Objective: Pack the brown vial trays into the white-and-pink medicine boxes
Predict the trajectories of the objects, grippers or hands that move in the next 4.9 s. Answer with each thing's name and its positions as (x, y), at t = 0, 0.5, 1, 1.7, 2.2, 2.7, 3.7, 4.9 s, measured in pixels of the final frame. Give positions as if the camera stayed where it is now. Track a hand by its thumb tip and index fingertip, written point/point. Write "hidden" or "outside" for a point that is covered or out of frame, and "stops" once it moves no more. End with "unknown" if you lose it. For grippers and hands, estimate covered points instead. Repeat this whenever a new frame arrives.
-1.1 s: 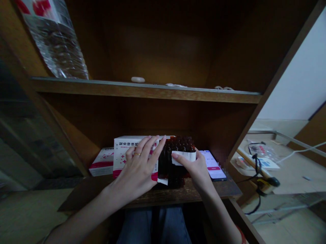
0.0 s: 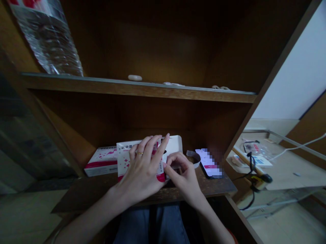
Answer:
white-and-pink medicine box: hidden hidden hidden (161, 130) (165, 137) (164, 134) stops
brown vial trays with paper slip: (172, 166) (157, 157) hidden hidden hidden hidden hidden hidden
brown vial trays: (165, 173) (165, 173) (165, 173) (165, 173) (165, 173) (165, 172) (164, 168) (172, 161)
left hand: (162, 166)/(166, 137) (164, 170)/(159, 146) (158, 170)/(167, 146) (155, 131)/(158, 125) (164, 140)/(165, 139) (162, 170)/(151, 161) (160, 177)/(153, 161) (156, 165)/(160, 149)
right hand: (164, 163)/(168, 167) (168, 171)/(178, 143) (156, 176)/(163, 148) (176, 130)/(175, 124) (172, 135)/(170, 133) (171, 170)/(175, 158) (168, 179)/(171, 163) unknown

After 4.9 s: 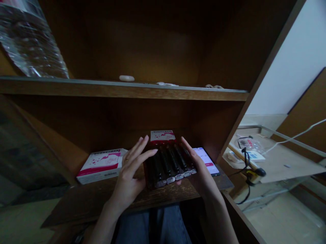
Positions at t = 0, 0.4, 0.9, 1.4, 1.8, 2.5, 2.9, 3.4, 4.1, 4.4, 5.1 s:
brown vial trays: (169, 164) (163, 159) (156, 164) (169, 173) (164, 163) (166, 173) (156, 167) (154, 171) (162, 162) (153, 164) (157, 168)
white paper slip: (190, 157) (190, 157) (190, 157) (190, 157) (190, 157) (190, 157) (190, 157) (190, 157) (190, 157) (190, 157) (176, 173)
left hand: (153, 168)/(156, 152) (163, 166)/(153, 158) (144, 153)/(146, 150) (143, 185)/(153, 153) (156, 170)/(153, 153) (150, 175)/(150, 158) (150, 166)/(149, 159) (142, 155)/(148, 154) (163, 172)/(155, 154) (154, 163)/(150, 156) (157, 164)/(155, 159)

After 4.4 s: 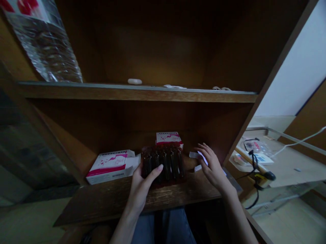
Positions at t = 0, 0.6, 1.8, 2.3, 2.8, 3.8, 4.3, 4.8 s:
white-and-pink medicine box: (108, 167) (108, 167) (108, 167) (108, 167) (113, 166) (144, 175) (143, 173) (140, 172)
brown vial trays: (162, 165) (166, 169) (165, 175) (171, 172) (180, 166) (185, 169) (185, 169) (186, 171)
white paper slip: (198, 160) (185, 174) (180, 174) (181, 172) (192, 168) (193, 179) (193, 177) (198, 180)
left hand: (162, 164)/(158, 157) (166, 165)/(162, 160) (164, 170)/(160, 165) (169, 171)/(162, 161) (128, 169)/(128, 149) (159, 179)/(167, 151) (162, 177)/(165, 148) (165, 179)/(169, 153)
right hand: (199, 158)/(193, 151) (182, 166)/(178, 168) (173, 175)/(176, 151) (172, 180)/(170, 169) (182, 173)/(181, 163) (178, 180)/(187, 160) (179, 179)/(185, 158) (183, 188)/(186, 157)

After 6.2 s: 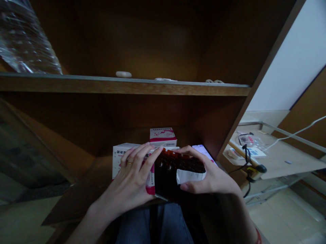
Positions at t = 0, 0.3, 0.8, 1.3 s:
brown vial trays: (178, 174) (177, 175) (176, 173) (172, 162)
white paper slip: (190, 177) (191, 178) (187, 168) (174, 155)
left hand: (162, 182)/(161, 149) (159, 182)/(162, 151) (162, 185)/(165, 152) (162, 174)/(163, 148)
right hand: (181, 192)/(173, 154) (184, 196)/(171, 152) (181, 183)/(168, 151) (167, 164)/(173, 146)

